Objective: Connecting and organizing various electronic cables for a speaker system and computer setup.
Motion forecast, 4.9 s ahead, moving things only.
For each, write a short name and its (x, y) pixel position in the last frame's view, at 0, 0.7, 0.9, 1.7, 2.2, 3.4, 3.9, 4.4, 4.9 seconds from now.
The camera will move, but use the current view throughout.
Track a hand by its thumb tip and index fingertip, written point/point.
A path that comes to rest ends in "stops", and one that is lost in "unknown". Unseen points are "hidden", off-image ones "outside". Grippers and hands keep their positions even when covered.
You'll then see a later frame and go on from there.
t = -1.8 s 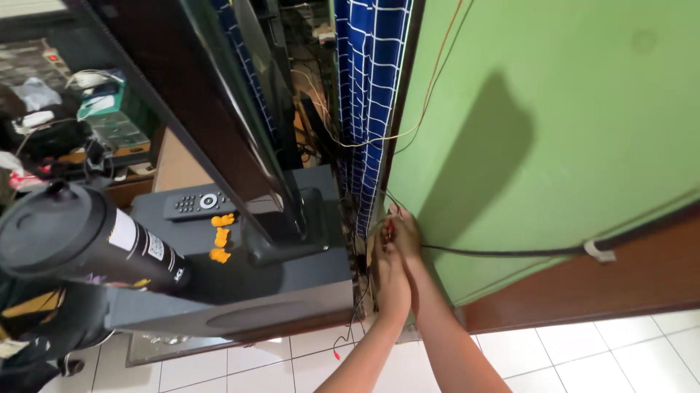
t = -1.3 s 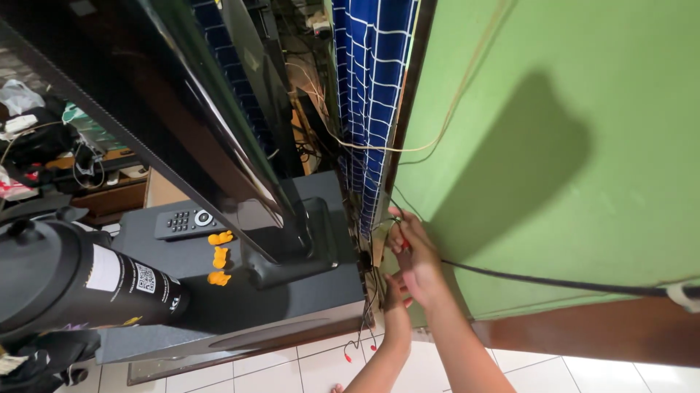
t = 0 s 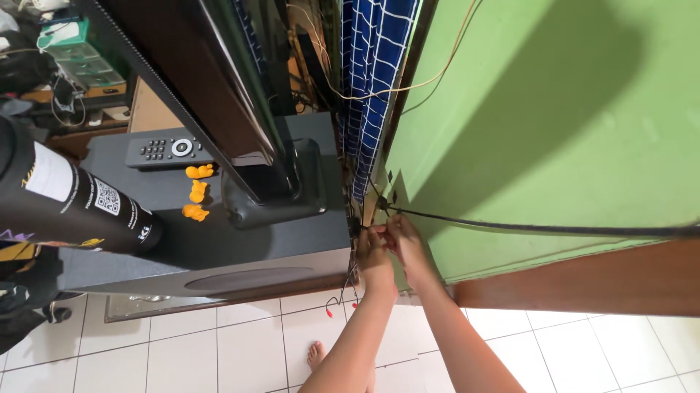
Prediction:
black RCA audio cable with red and white plugs: (382, 237) (379, 224) (380, 225) (385, 247) (385, 249) (364, 210) (362, 215) (370, 224) (373, 249)
left hand: (371, 231)/(387, 231) (384, 209)/(388, 209) (377, 228)/(382, 225) (370, 230)/(383, 228) (373, 238)/(384, 237) (372, 232)/(373, 223) (370, 239)/(372, 228) (376, 248)/(378, 232) (389, 280)/(392, 271)
right hand: (391, 221)/(385, 226) (394, 222)/(381, 218) (389, 224)/(379, 222) (396, 218)/(392, 222) (397, 226)/(395, 214) (372, 193)/(370, 192) (361, 192)/(360, 189) (377, 191)/(372, 188) (382, 216)/(373, 217)

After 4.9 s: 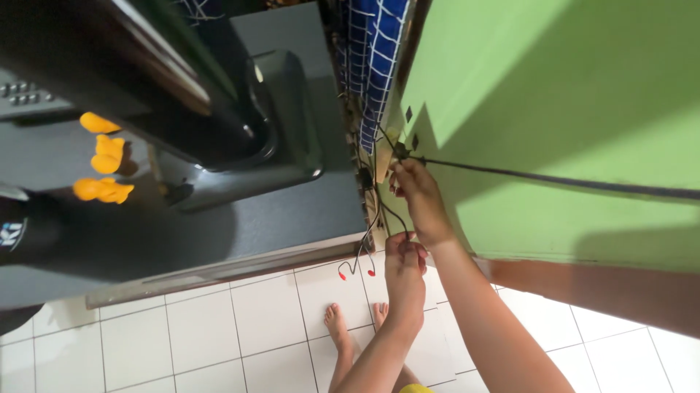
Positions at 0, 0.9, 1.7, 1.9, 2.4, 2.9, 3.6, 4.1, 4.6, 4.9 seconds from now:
black RCA audio cable with red and white plugs: (390, 211) (385, 202) (382, 179) (379, 177) (372, 170) (377, 174) (374, 176) (379, 157) (371, 165) (370, 166)
left hand: (412, 248)/(416, 237) (400, 237)/(406, 222) (398, 205)/(404, 194) (393, 200)/(398, 187) (389, 198)/(397, 191) (394, 210)/(402, 197) (397, 211)/(402, 195) (390, 176)/(391, 158) (380, 189)/(396, 182) (383, 192)/(396, 183)
right hand: (401, 168)/(388, 171) (407, 167)/(399, 165) (388, 147)/(383, 146) (383, 146)/(377, 142) (366, 138)/(366, 136) (368, 138)/(365, 134) (366, 136)/(364, 138) (374, 129)/(373, 127) (360, 137)/(360, 134) (355, 137)/(353, 135)

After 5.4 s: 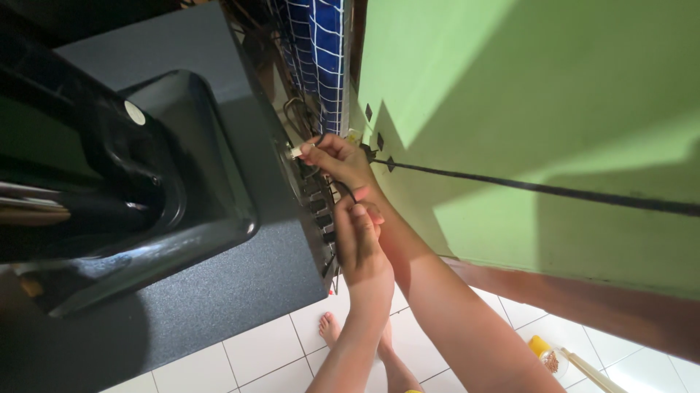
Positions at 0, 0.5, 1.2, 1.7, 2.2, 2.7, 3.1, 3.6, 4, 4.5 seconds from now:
black RCA audio cable with red and white plugs: (336, 182) (330, 177) (328, 181) (345, 185) (357, 199) (355, 200) (354, 199) (357, 181) (352, 178) (348, 176)
left hand: (355, 209)/(368, 193) (344, 203)/(359, 196) (348, 208)/(361, 197) (367, 217)/(378, 196) (375, 232)/(373, 220) (367, 230)/(371, 224) (368, 232)/(370, 229) (365, 206)/(366, 193) (338, 201)/(346, 187) (353, 179)/(340, 165)
right hand: (309, 149)/(307, 148) (306, 143)/(300, 149) (303, 148)/(300, 145) (337, 147)/(320, 146) (383, 218)/(379, 193) (374, 226)/(371, 214) (381, 187)/(377, 183) (376, 139)/(369, 126) (392, 150)/(380, 132) (373, 197)/(373, 185)

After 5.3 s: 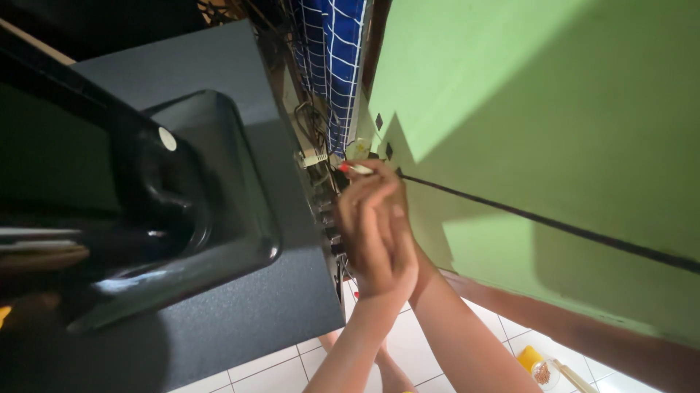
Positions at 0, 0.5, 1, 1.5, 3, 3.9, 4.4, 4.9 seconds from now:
black RCA audio cable with red and white plugs: (346, 168) (328, 165) (323, 154) (326, 157) stops
left hand: (389, 210)/(384, 182) (401, 219)/(400, 198) (398, 223)/(400, 203) (401, 221)/(404, 202) (395, 217)/(395, 191) (400, 218)/(400, 203) (395, 222)/(384, 199) (388, 221)/(375, 190)
right hand: (363, 179)/(356, 164) (337, 166)/(332, 159) (326, 150)/(321, 144) (335, 160)/(333, 151) (346, 133)/(344, 129) (323, 139)/(327, 133) (314, 143)/(320, 138) (314, 147)/(317, 141)

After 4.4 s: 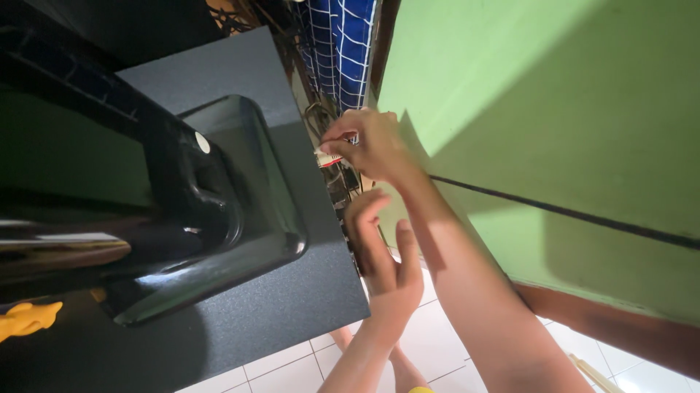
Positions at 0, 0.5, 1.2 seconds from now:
left hand: (405, 223)/(394, 201) (398, 223)/(384, 193) (417, 257)/(407, 230)
right hand: (323, 147)/(328, 141) (323, 151)/(325, 144) (338, 160)/(337, 150)

